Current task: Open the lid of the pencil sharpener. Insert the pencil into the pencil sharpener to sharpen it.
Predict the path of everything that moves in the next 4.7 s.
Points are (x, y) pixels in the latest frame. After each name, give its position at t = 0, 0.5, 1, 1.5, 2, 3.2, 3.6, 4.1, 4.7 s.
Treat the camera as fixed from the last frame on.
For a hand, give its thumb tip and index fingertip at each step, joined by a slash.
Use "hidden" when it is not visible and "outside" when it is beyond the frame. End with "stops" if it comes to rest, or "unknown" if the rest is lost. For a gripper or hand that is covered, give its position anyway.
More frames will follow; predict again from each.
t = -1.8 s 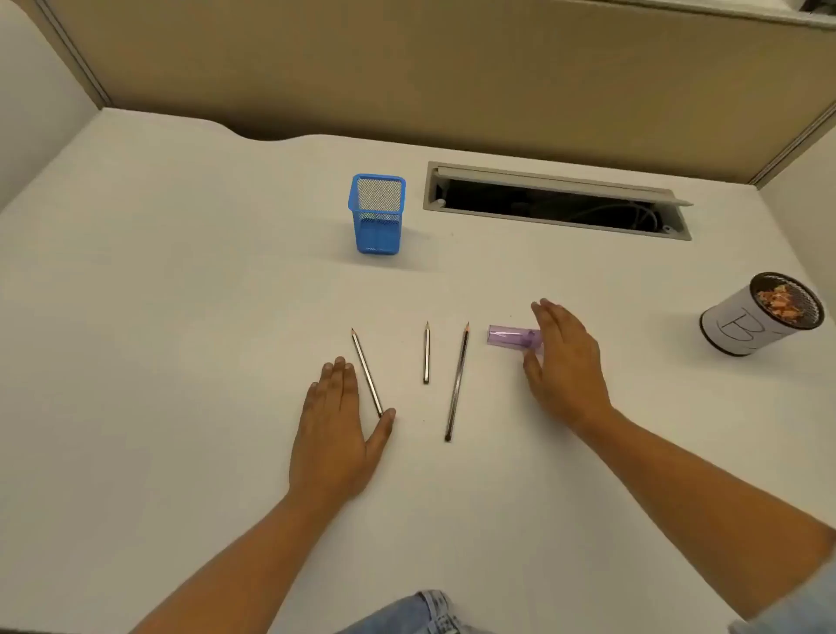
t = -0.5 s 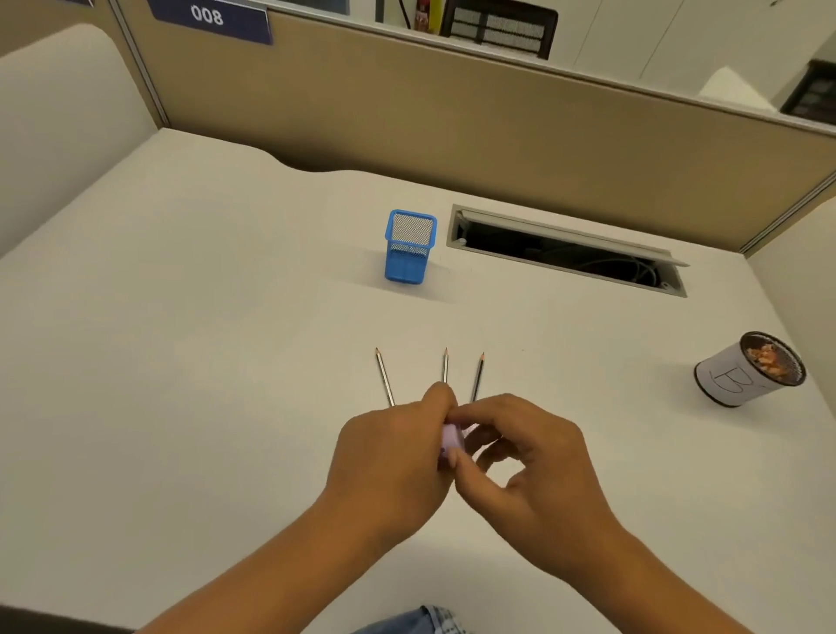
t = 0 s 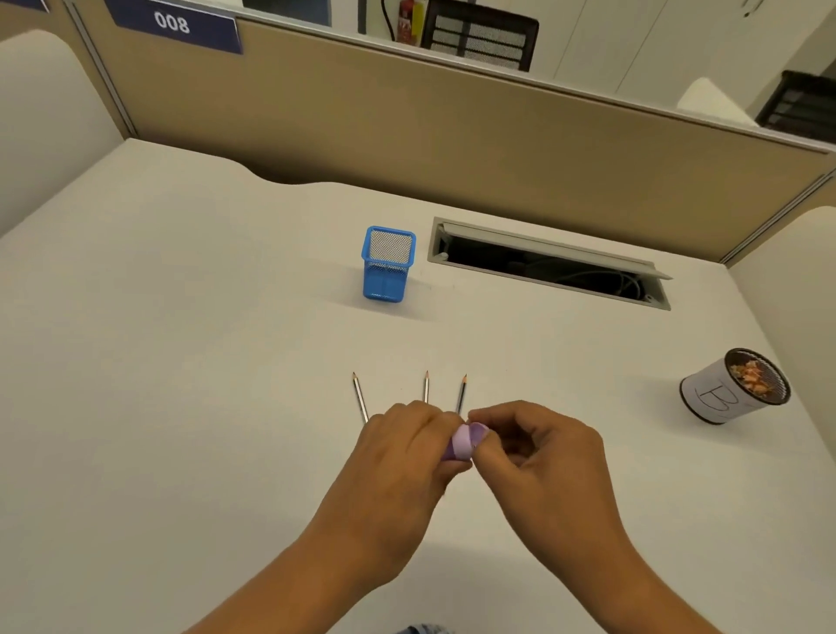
purple pencil sharpener: (458, 443) (410, 424) (408, 423) (429, 449) (455, 488) (451, 494) (448, 496) (443, 494) (444, 487)
long striped pencil: (461, 399) (454, 431) (515, 404) (571, 459) (604, 508) (577, 507) (582, 488) (576, 489) (579, 482)
purple sharpener cap with flip lid: (469, 439) (435, 409) (438, 404) (474, 433) (507, 487) (497, 515) (507, 535) (499, 527) (500, 523)
left hand: (473, 445)/(475, 435) (429, 421)/(432, 402) (433, 420)/(429, 404) (473, 460)/(461, 428) (507, 518)/(496, 471) (518, 514)/(515, 507) (515, 515)/(507, 517) (499, 502)/(500, 507) (497, 495)/(500, 499)
right hand: (467, 428)/(460, 428) (458, 412)/(474, 416) (513, 398)/(505, 394) (581, 470)/(557, 454) (608, 516)/(585, 493) (584, 487)/(616, 494) (596, 477)/(632, 475) (593, 496)/(612, 485) (601, 482)/(613, 473)

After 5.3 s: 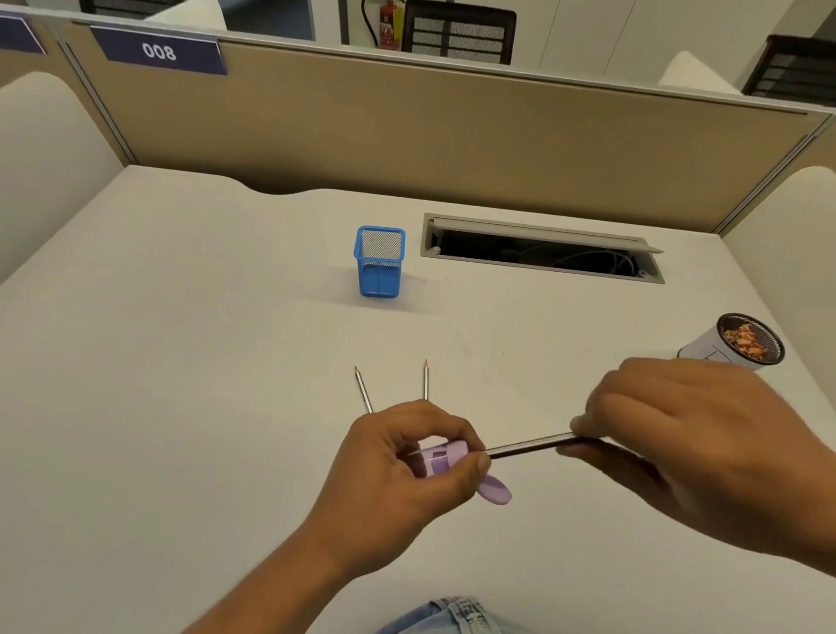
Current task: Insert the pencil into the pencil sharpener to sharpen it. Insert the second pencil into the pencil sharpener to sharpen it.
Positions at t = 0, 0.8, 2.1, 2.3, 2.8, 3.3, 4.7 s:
purple pencil sharpener: (438, 459) (439, 455) (435, 480) (432, 475) (380, 415) (403, 410) (388, 452)
long striped pencil: (549, 442) (540, 449) (527, 479) (528, 472) (520, 388) (497, 401) (485, 400)
short striped pencil: (426, 383) (426, 383) (426, 383) (426, 383) (426, 383) (426, 383) (474, 432)
purple sharpener cap with flip lid: (486, 484) (483, 482) (474, 490) (467, 483) (423, 418) (439, 411) (430, 451)
left hand: (482, 460)/(483, 467) (485, 458)/(485, 460) (492, 481)/(482, 468) (482, 485)/(476, 461) (426, 412)/(416, 399) (443, 405)/(433, 399) (440, 456)/(431, 423)
right hand: (567, 446)/(591, 436) (557, 461)/(608, 468) (540, 462)/(583, 507) (543, 466)/(566, 496) (526, 396)/(520, 405) (491, 393)/(496, 391) (506, 440)/(491, 432)

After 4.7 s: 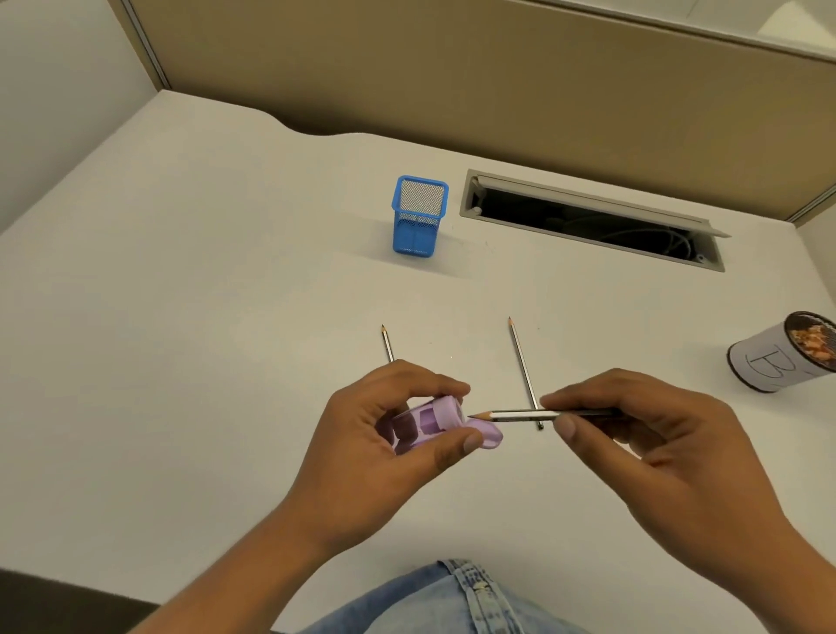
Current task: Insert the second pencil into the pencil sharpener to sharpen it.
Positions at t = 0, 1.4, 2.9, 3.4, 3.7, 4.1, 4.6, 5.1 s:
purple pencil sharpener: (426, 422) (448, 499) (471, 463) (469, 446) (468, 473) (458, 454) (442, 442) (432, 421)
short striped pencil: (536, 416) (515, 497) (523, 463) (528, 446) (520, 476) (516, 455) (534, 438) (516, 380)
purple sharpener cap with flip lid: (473, 427) (508, 533) (514, 486) (523, 479) (504, 493) (508, 486) (492, 463) (474, 429)
left hand: (484, 435)/(476, 397) (513, 510)/(517, 514) (519, 476)/(521, 468) (525, 461)/(531, 460) (512, 491)/(511, 484) (508, 466)/(512, 464) (498, 453)/(493, 437) (479, 449)/(470, 401)
right hand: (561, 426)/(545, 416) (526, 497)/(547, 502) (527, 430)/(550, 488) (547, 453)/(550, 453) (522, 459)/(547, 515) (529, 468)/(542, 479) (544, 427)/(559, 482) (525, 385)/(515, 390)

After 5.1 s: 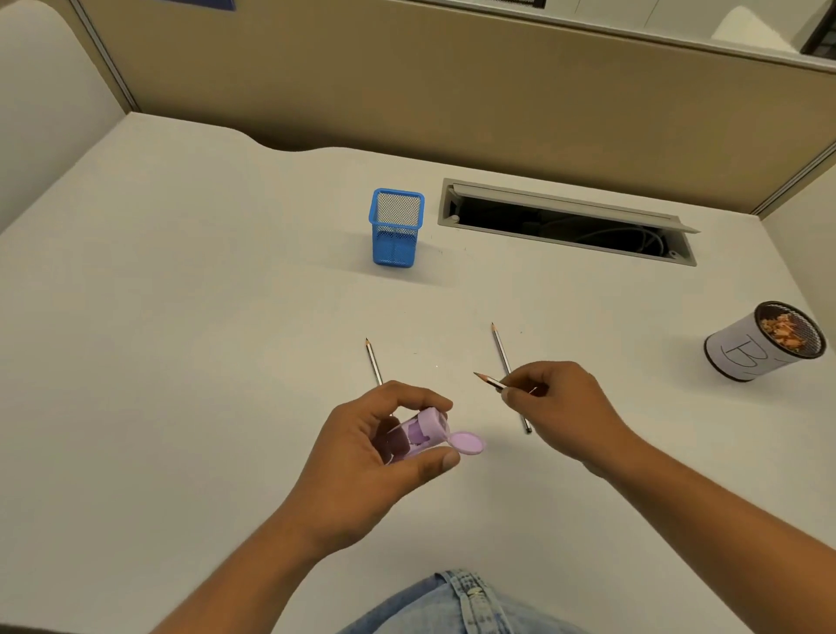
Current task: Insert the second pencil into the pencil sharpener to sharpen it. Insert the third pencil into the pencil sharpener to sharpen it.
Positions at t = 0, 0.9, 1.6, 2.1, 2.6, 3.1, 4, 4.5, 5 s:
purple pencil sharpener: (415, 434) (414, 395) (378, 398) (391, 404) (422, 445) (429, 453) (434, 491) (453, 489) (454, 496)
short striped pencil: (499, 386) (475, 358) (478, 368) stops
medium-length striped pencil: (376, 367) (376, 367) (396, 366) (508, 373) (542, 430) (531, 444) (546, 487) (569, 496) (545, 491)
purple sharpener cap with flip lid: (457, 439) (445, 392) (405, 380) (417, 373) (462, 418) (477, 427) (484, 474) (510, 478) (513, 489)
left hand: (464, 459)/(453, 412) (435, 393)/(439, 387) (416, 403)/(397, 382) (423, 404)/(430, 383) (467, 458)/(464, 428) (485, 471)/(474, 433) (492, 511)/(470, 486) (505, 517)/(495, 480) (505, 519)/(497, 475)
right hand: (508, 390)/(499, 395) (472, 362)/(484, 360) (404, 381)/(406, 374) (528, 379)/(511, 387) (541, 425)/(540, 429) (532, 443)/(556, 454) (522, 504)/(553, 480) (535, 516)/(586, 501) (531, 487)/(605, 504)

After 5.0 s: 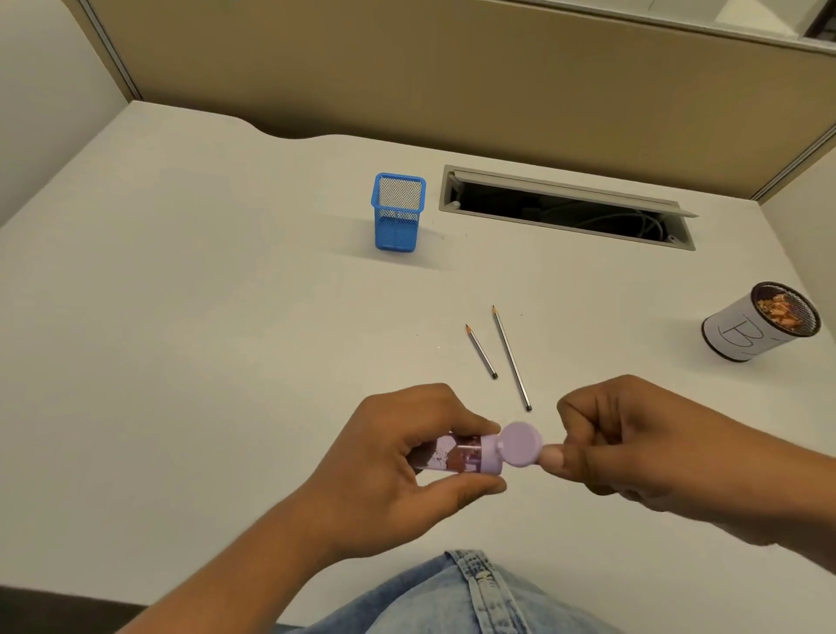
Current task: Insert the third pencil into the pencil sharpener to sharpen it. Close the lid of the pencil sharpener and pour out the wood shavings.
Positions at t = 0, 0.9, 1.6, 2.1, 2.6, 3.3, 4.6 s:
purple pencil sharpener: (457, 454) (438, 442) (398, 382) (411, 371) (414, 378) (420, 398) (714, 377)
medium-length striped pencil: (545, 446) (509, 441) (474, 361) (458, 362) (460, 369) stops
purple sharpener cap with flip lid: (513, 446) (485, 431) (423, 357) (436, 347) (443, 354) (446, 389) (721, 377)
left hand: (506, 473)/(498, 433) (479, 462)/(478, 427) (435, 386)/(429, 365) (444, 370)/(437, 359) (449, 376)/(441, 365) (474, 410)/(451, 403) (720, 370)/(698, 390)
right hand: (530, 444)/(600, 458) (506, 433)/(521, 474) (478, 371)/(471, 370) (456, 366)/(463, 362) (455, 316)/(443, 311) (462, 400)/(449, 368) (701, 347)/(711, 372)

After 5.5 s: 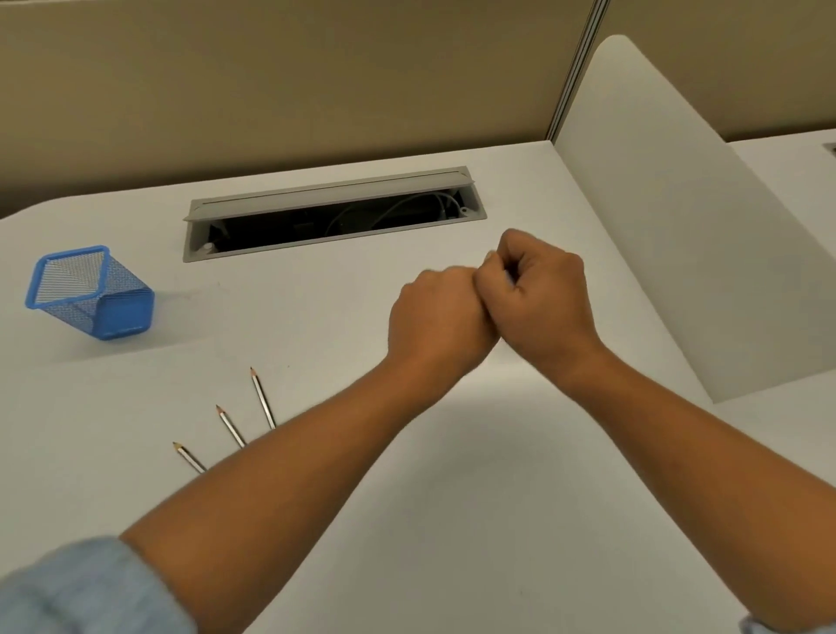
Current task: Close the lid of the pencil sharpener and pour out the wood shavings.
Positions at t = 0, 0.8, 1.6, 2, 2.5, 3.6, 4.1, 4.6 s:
purple pencil sharpener: hidden hidden (535, 266) (533, 258) (534, 260) (530, 253) (532, 255) (441, 327)
purple sharpener cap with flip lid: hidden hidden (559, 267) (564, 258) (568, 262) (557, 262) (573, 264) (495, 319)
left hand: (488, 283)/(487, 313) (515, 260)/(515, 267) (533, 265)/(546, 246) (524, 264)/(540, 240) (523, 267)/(538, 240) (515, 257)/(529, 235) (525, 260)/(526, 240) (443, 348)/(440, 318)
right hand: (492, 255)/(511, 286) (550, 225)/(561, 247) (561, 265)/(554, 263) (561, 260)/(556, 254) (564, 268)/(558, 259) (557, 251)/(548, 243) (572, 266)/(564, 258) (493, 327)/(484, 305)

